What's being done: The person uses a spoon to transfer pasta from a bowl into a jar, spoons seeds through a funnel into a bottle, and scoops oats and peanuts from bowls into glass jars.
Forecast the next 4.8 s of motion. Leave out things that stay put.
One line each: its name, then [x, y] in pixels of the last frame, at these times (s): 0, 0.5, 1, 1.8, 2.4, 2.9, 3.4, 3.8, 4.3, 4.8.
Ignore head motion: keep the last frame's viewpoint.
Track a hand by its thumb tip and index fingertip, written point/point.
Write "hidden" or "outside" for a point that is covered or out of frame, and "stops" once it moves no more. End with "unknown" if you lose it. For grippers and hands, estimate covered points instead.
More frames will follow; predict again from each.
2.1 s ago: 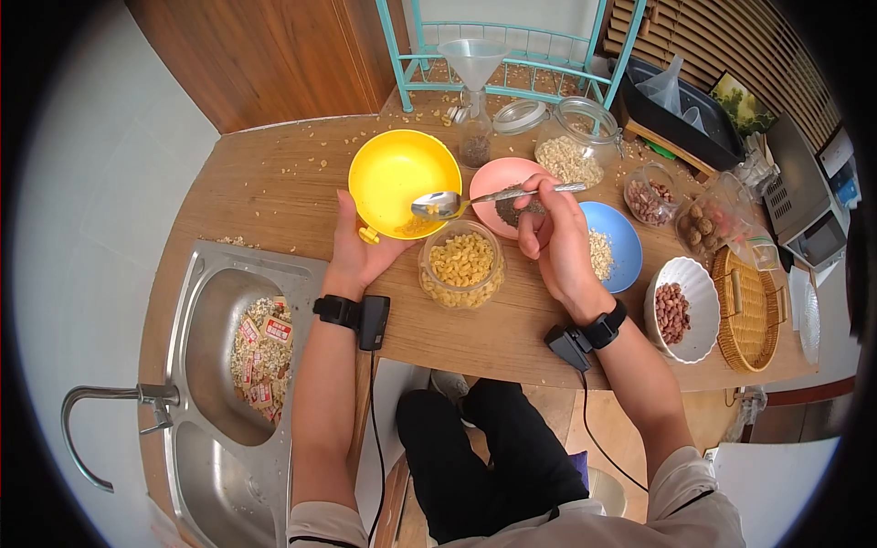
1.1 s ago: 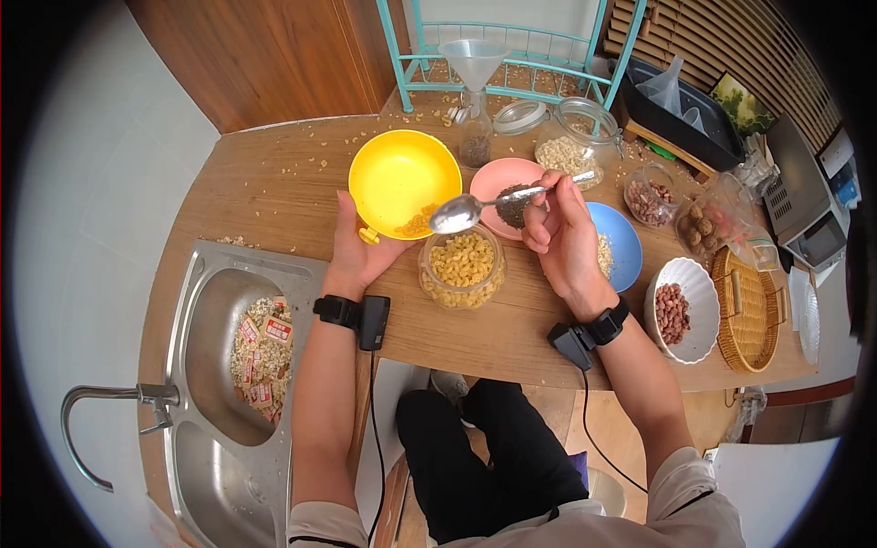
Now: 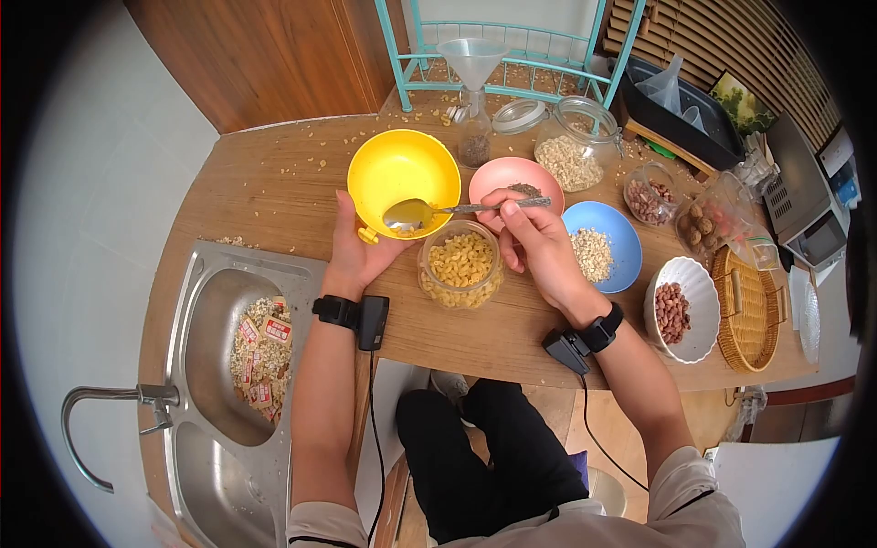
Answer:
metal spoon: [466, 208] [465, 210] [465, 211] [473, 200] [464, 212] [468, 207] [484, 199] [504, 203] [513, 210] [493, 183]
right hand: [509, 203]/[481, 204] [506, 206]/[481, 207] [504, 208]/[480, 211] [513, 202]/[487, 203] [504, 208]/[480, 208] [507, 202]/[485, 202] [534, 187]/[508, 194] [563, 178]/[537, 188] [567, 177]/[540, 193] [551, 182]/[518, 183]

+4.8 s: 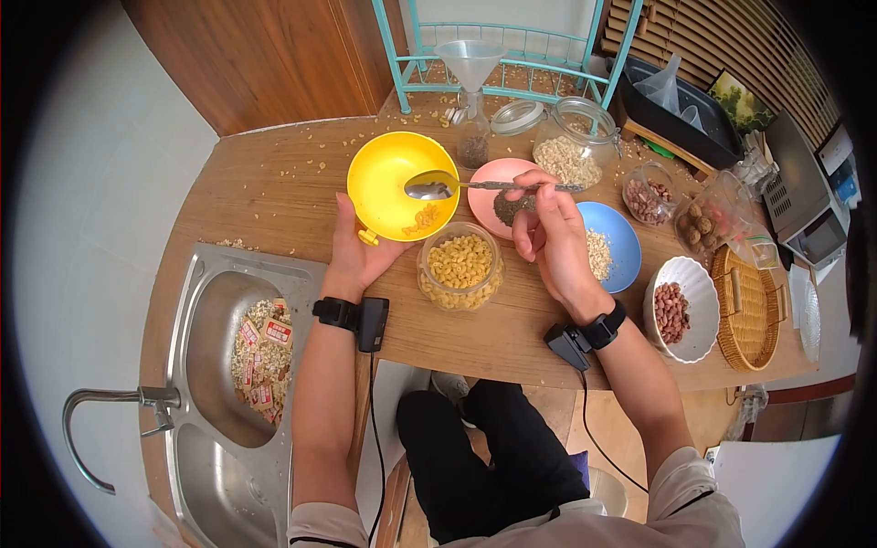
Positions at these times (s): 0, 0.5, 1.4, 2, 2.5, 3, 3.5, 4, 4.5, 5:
metal spoon: [491, 185] [480, 202] [488, 194] [462, 147] [451, 156] [455, 161] [462, 157] [487, 157] [481, 154] [459, 143]
right hand: [549, 183]/[516, 184] [523, 197]/[492, 201] [525, 199]/[498, 201] [483, 120]/[476, 135] [465, 111]/[456, 141] [477, 112]/[464, 138] [493, 108]/[478, 130] [509, 95]/[500, 122] [487, 90]/[476, 131] [469, 106]/[461, 123]

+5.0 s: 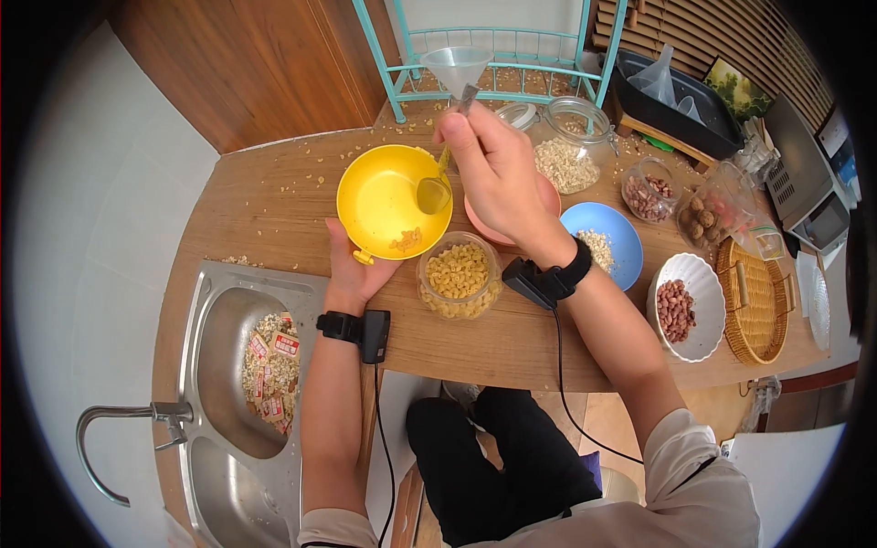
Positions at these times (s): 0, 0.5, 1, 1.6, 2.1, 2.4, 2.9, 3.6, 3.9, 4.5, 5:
metal spoon: [445, 155] [441, 173] [443, 176] [442, 170] [437, 172] [447, 162] [437, 174] [442, 177] [452, 171] [475, 171] [471, 169]
right hand: [452, 117]/[447, 135] [458, 122]/[448, 150] [462, 124]/[452, 153] [465, 123]/[451, 146] [458, 120]/[445, 152] [471, 111]/[458, 144] [456, 122]/[443, 155] [464, 125]/[453, 150] [478, 117]/[466, 140] [490, 111]/[485, 135] [474, 102]/[470, 144]

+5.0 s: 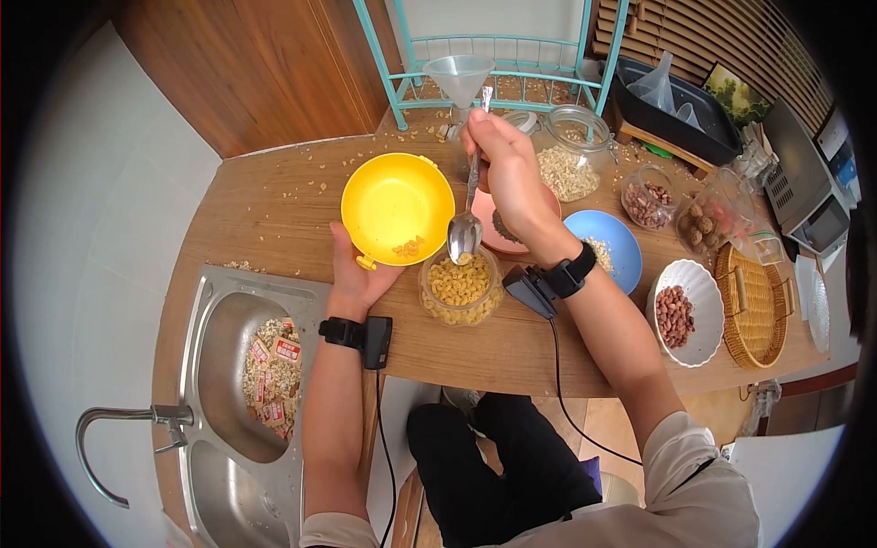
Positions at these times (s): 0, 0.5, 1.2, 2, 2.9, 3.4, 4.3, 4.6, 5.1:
metal spoon: [473, 178] [462, 168] [445, 179] [441, 186] [438, 190] [439, 189] [466, 180] [474, 177] [480, 174]
right hand: [477, 112]/[472, 154] [490, 107]/[470, 141] [461, 129]/[448, 131] [461, 135]/[448, 155] [455, 139]/[449, 164] [460, 136]/[451, 161] [489, 122]/[481, 144] [494, 113]/[484, 140] [505, 104]/[491, 137]

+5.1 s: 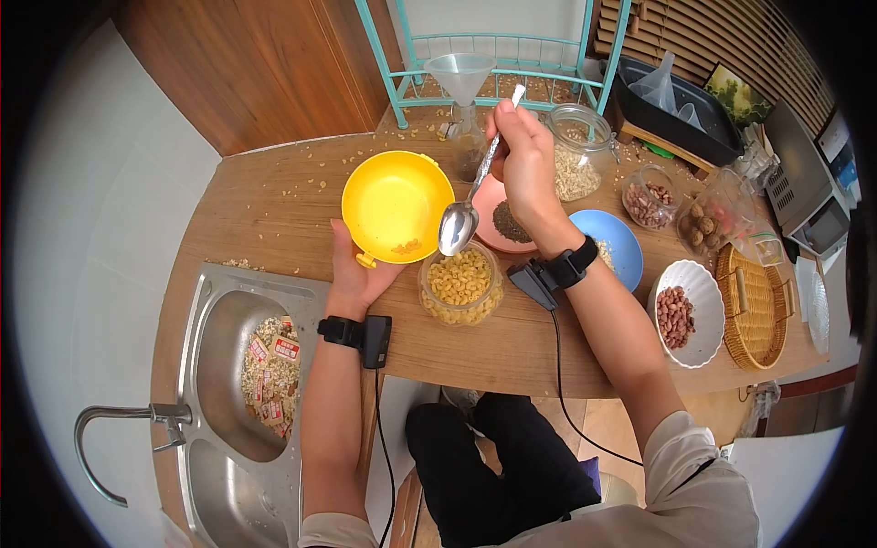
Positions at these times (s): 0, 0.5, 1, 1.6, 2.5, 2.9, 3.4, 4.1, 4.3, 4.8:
metal spoon: [481, 173] [450, 168] [443, 178] [441, 188] [437, 185] [431, 188] [427, 189] [436, 191] [441, 188] [459, 182]
right hand: [507, 102]/[493, 135] [472, 117]/[458, 143] [461, 124]/[451, 155] [458, 135]/[452, 162] [455, 137]/[447, 161] [449, 136]/[442, 159] [447, 140]/[438, 167] [459, 140]/[451, 164] [464, 136]/[457, 159] [483, 127]/[475, 151]

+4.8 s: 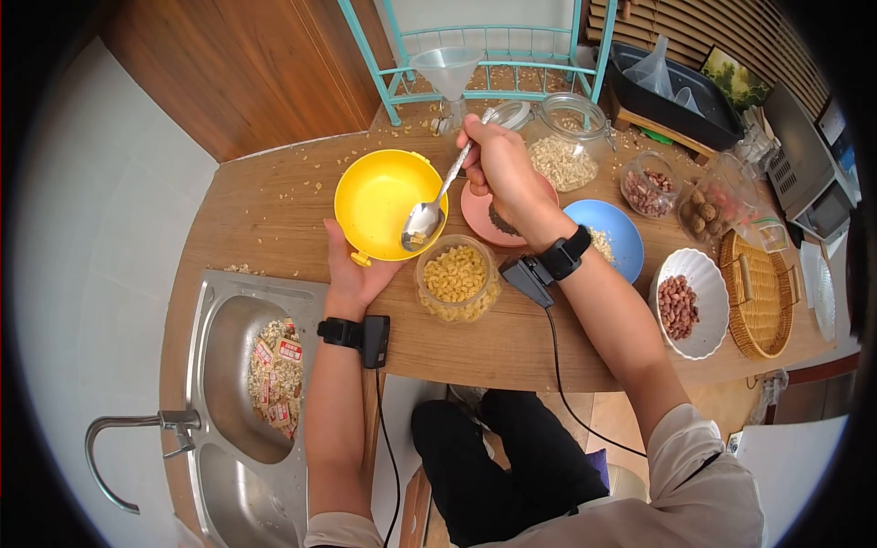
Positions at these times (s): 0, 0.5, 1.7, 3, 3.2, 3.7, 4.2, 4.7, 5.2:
metal spoon: [449, 178] [461, 175] [435, 160] [441, 174] [447, 170] [453, 160] [432, 175] [451, 164] [461, 159]
right hand: [472, 121]/[464, 146] [479, 110]/[468, 143] [451, 115]/[438, 144] [469, 98]/[445, 145] [477, 92]/[453, 142] [486, 88]/[463, 129] [450, 114]/[434, 155] [479, 91]/[455, 137] [493, 87]/[468, 127]

